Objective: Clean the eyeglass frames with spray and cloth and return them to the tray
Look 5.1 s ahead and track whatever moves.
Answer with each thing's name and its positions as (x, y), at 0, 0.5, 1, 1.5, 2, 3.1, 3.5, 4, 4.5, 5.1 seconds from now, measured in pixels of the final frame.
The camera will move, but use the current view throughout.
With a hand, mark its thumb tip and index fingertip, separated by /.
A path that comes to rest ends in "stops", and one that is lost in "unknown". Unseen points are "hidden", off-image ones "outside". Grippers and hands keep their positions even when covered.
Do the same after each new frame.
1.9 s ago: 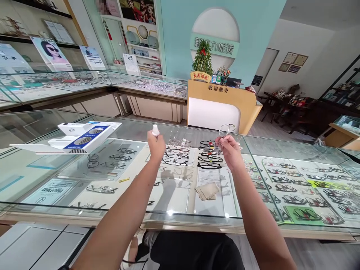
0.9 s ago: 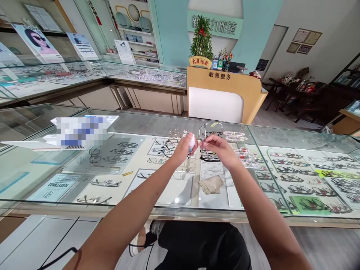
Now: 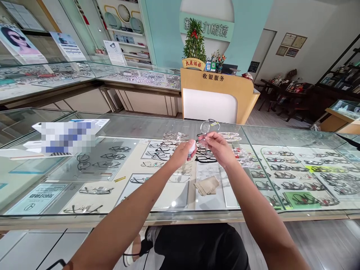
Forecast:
small white spray bottle: (192, 149) (161, 142) (135, 137) stops
clear-framed eyeglasses: (206, 133) (212, 131) (212, 132) (217, 128) (219, 128) (219, 128) (206, 133) (198, 136) (197, 135) (195, 138)
beige cleaning cloth: (206, 185) (206, 185) (206, 185) (206, 185) (213, 183) (195, 149) (189, 137) (194, 138) (193, 139) (190, 142)
right hand: (206, 137)/(208, 139) (211, 134)/(213, 136) (212, 135)/(214, 137) (217, 132)/(218, 134) (218, 131)/(219, 133) (219, 131)/(220, 133) (205, 139)/(208, 141) (197, 146)/(200, 147) (197, 146)/(200, 147) (195, 148)/(198, 148)

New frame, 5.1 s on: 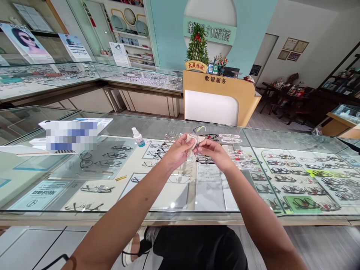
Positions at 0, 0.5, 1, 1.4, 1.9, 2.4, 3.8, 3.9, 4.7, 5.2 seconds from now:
clear-framed eyeglasses: (197, 139) (197, 140) (196, 140) (197, 139) (195, 140) (195, 142) (197, 140) (196, 141) (211, 134) (206, 135)
beige cleaning cloth: (192, 143) (191, 145) (191, 144) (193, 141) (191, 141) (191, 143) (191, 142) (191, 143) (199, 148) (201, 150)
left hand: (197, 140)/(194, 140) (197, 140)/(193, 140) (194, 138)/(196, 139) (198, 142)/(199, 143) (200, 141)/(198, 142) (192, 134)/(197, 143) (198, 140)/(197, 142) (195, 137)/(196, 142) (197, 138)/(199, 147) (202, 143)/(199, 153)
right hand: (197, 148)/(200, 149) (196, 151)/(199, 151) (198, 148)/(199, 150) (198, 147)/(200, 149) (196, 149)/(198, 152) (194, 151)/(199, 152) (195, 149)/(199, 152) (194, 149)/(197, 153) (214, 134)/(214, 138) (208, 138)/(208, 140)

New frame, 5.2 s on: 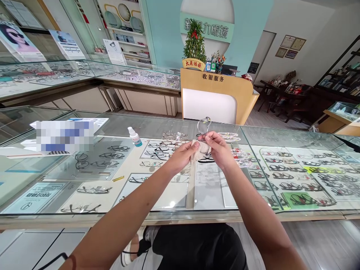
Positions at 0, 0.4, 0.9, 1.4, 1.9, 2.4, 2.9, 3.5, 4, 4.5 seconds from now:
clear-framed eyeglasses: (203, 133) (201, 136) (200, 137) (202, 136) (202, 137) (203, 136) (202, 136) (201, 136) (214, 129) (220, 127)
beige cleaning cloth: (199, 149) (194, 147) (195, 148) (197, 149) (194, 147) (196, 148) (195, 147) (195, 147) (196, 150) (205, 176)
left hand: (200, 142)/(196, 152) (199, 141)/(200, 151) (204, 146)/(203, 152) (207, 151)/(205, 152) (201, 140)/(199, 150) (205, 149)/(205, 149) (199, 140)/(201, 151) (203, 144)/(201, 147) (198, 139)/(202, 149) (213, 190)/(214, 174)
right hand: (205, 137)/(206, 139) (201, 140)/(203, 142) (201, 140)/(203, 143) (203, 138)/(204, 141) (200, 140)/(202, 143) (203, 138)/(204, 141) (200, 140)/(202, 142) (199, 140)/(202, 142) (215, 131)/(216, 134) (224, 127)/(223, 131)

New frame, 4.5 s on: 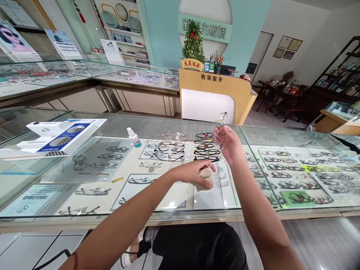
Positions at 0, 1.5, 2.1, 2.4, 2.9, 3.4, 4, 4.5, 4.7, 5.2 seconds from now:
clear-framed eyeglasses: (220, 127) (204, 145) (198, 139) (193, 137) (197, 94) (205, 88) (201, 84) (201, 85) (201, 85) (197, 82)
beige cleaning cloth: (205, 175) (205, 184) stops
left hand: (213, 190)/(214, 173) (207, 155)/(200, 131) (196, 142)/(186, 128) (191, 138)/(178, 127) (190, 105)/(165, 82) (199, 97)/(170, 74) (196, 94)/(167, 73) (195, 92)/(167, 70) (196, 93)/(169, 71) (190, 89)/(156, 69)
right hand: (223, 127)/(223, 131) (212, 148)/(212, 150) (218, 134)/(213, 134) (203, 142)/(209, 133) (204, 108)/(220, 88) (214, 99)/(236, 83) (208, 98)/(232, 84) (209, 95)/(234, 85) (209, 96)/(235, 82) (209, 95)/(230, 84)

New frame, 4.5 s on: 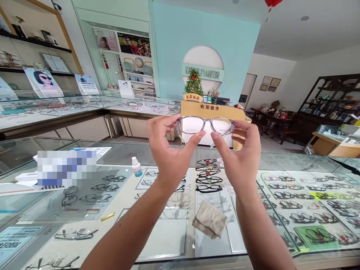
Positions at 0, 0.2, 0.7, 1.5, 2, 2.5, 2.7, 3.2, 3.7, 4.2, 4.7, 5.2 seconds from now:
left hand: (203, 131)/(182, 118) (203, 131)/(183, 118) (198, 128)/(173, 115) (198, 128)/(179, 118) (202, 132)/(175, 116) (198, 129)/(181, 115) stops
right hand: (214, 134)/(232, 124) (214, 134)/(233, 123) (214, 134)/(229, 124) (222, 133)/(231, 122) (218, 133)/(224, 118) (218, 132)/(230, 117) (218, 133)/(229, 118) (217, 132)/(223, 120) (217, 133)/(226, 118) (216, 133)/(223, 118) (216, 134)/(222, 118) (219, 132)/(226, 117)

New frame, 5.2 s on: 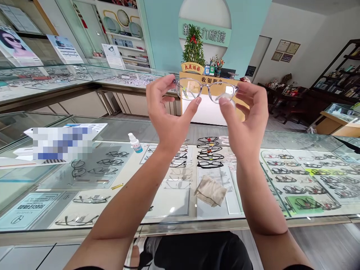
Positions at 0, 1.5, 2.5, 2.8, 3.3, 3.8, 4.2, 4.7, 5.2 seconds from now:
clear-framed eyeglasses: (206, 91) (196, 143) (195, 142) (196, 142) (197, 142) (199, 145) (198, 149) stops
left hand: (201, 100)/(174, 77) (191, 147)/(181, 135) (191, 146)/(182, 134) (191, 146)/(183, 135) (192, 146)/(183, 135) (195, 151)/(189, 137) (197, 155)/(193, 141) (198, 155)/(193, 141) (199, 159)/(195, 144)
right hand: (226, 101)/(237, 80) (216, 138)/(211, 142) (214, 141)/(207, 141) (214, 142)/(206, 141) (214, 142)/(206, 142) (211, 146)/(208, 144) (204, 152)/(203, 154) (204, 153)/(203, 154) (205, 157)/(204, 158)

